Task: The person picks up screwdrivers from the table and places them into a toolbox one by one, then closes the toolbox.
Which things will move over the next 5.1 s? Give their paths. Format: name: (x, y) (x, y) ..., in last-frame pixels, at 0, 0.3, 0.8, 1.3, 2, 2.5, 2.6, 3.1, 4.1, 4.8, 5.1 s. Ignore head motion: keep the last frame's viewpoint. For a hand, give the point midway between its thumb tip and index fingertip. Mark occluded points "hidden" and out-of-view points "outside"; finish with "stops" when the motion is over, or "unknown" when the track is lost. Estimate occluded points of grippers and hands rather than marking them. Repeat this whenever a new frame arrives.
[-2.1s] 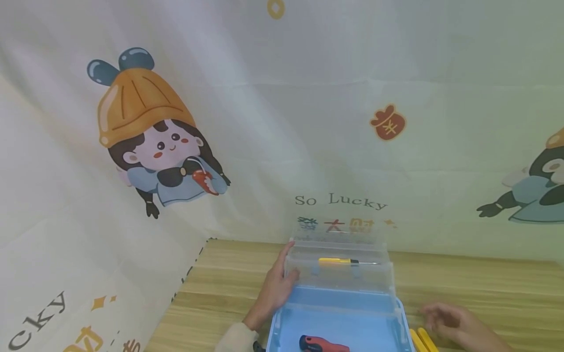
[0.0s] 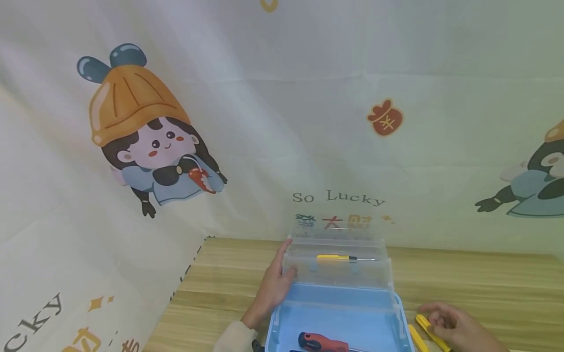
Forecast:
small yellow-handled screwdriver: (434, 334) (435, 330) (437, 325) (436, 321) (435, 316) (435, 316) (435, 316) (435, 315) (434, 310) (434, 293) (431, 289)
right hand: (407, 310) (407, 305) (407, 298) (408, 294) (406, 295) (406, 295) (406, 296) (406, 294) (406, 291) (406, 277) (405, 274)

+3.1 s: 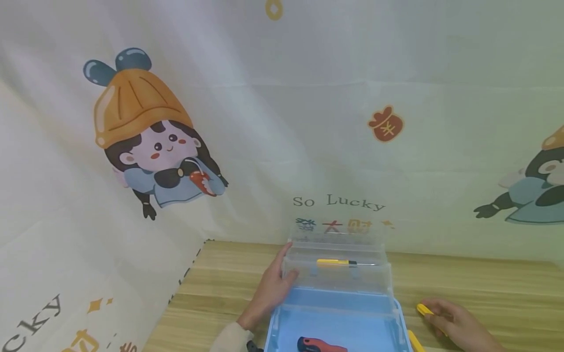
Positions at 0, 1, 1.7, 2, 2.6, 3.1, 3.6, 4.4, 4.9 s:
small yellow-handled screwdriver: (434, 321) (434, 315) (433, 298) (431, 294) (429, 288) (427, 283) (424, 278) (417, 272) (409, 266)
right hand: (405, 299) (405, 296) (405, 282) (404, 279) (400, 273) (400, 268) (398, 264) (392, 257) (386, 252)

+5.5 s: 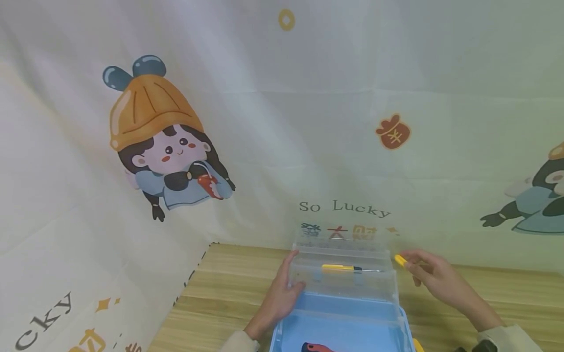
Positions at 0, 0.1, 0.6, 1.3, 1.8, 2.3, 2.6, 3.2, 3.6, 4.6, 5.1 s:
small yellow-handled screwdriver: (409, 266) (408, 265) (404, 261) (392, 255) (386, 253) (379, 252) (374, 253) (365, 253) (359, 253) (349, 254) (343, 254)
right hand: (386, 252) (385, 251) (381, 247) (370, 244) (365, 242) (359, 242) (353, 243) (345, 244) (339, 245) (330, 247) (324, 247)

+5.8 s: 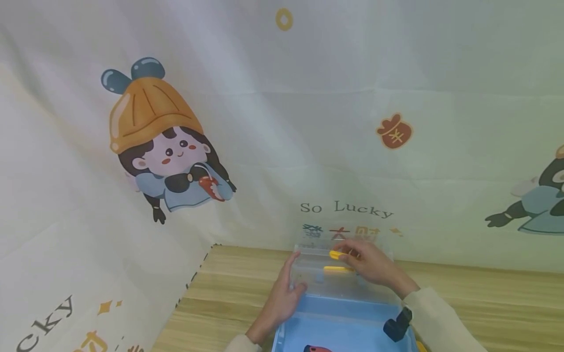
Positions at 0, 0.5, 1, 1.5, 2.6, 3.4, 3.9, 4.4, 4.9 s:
right hand: (325, 250) (324, 254) (324, 255) (325, 255) (326, 255) (332, 250) (337, 251) (340, 253) (350, 256)

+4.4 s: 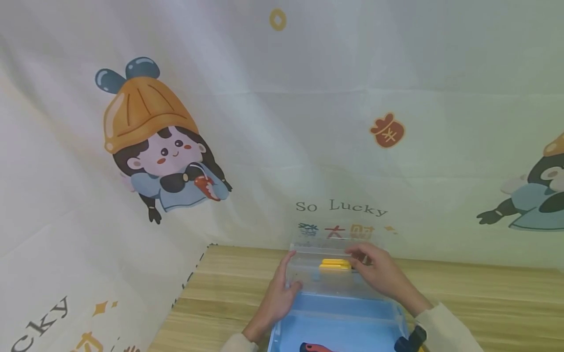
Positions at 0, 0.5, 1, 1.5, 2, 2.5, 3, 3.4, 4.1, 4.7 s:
right hand: (335, 251) (345, 254) (364, 255) (378, 260) (387, 274) (393, 293) (399, 307) (399, 315) (395, 323) (394, 324)

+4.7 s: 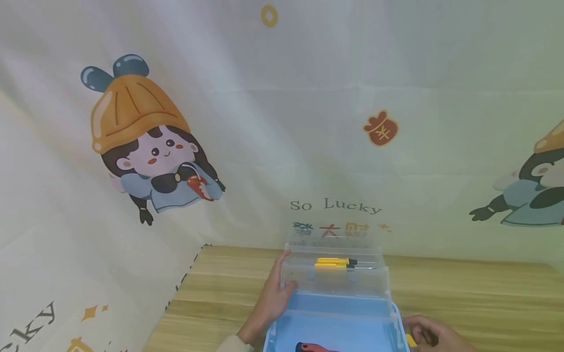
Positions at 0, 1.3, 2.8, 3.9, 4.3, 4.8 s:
small yellow-handled screwdriver: (413, 343) (414, 342) (428, 333) stops
right hand: (389, 321) (391, 321) (396, 307) (400, 305) stops

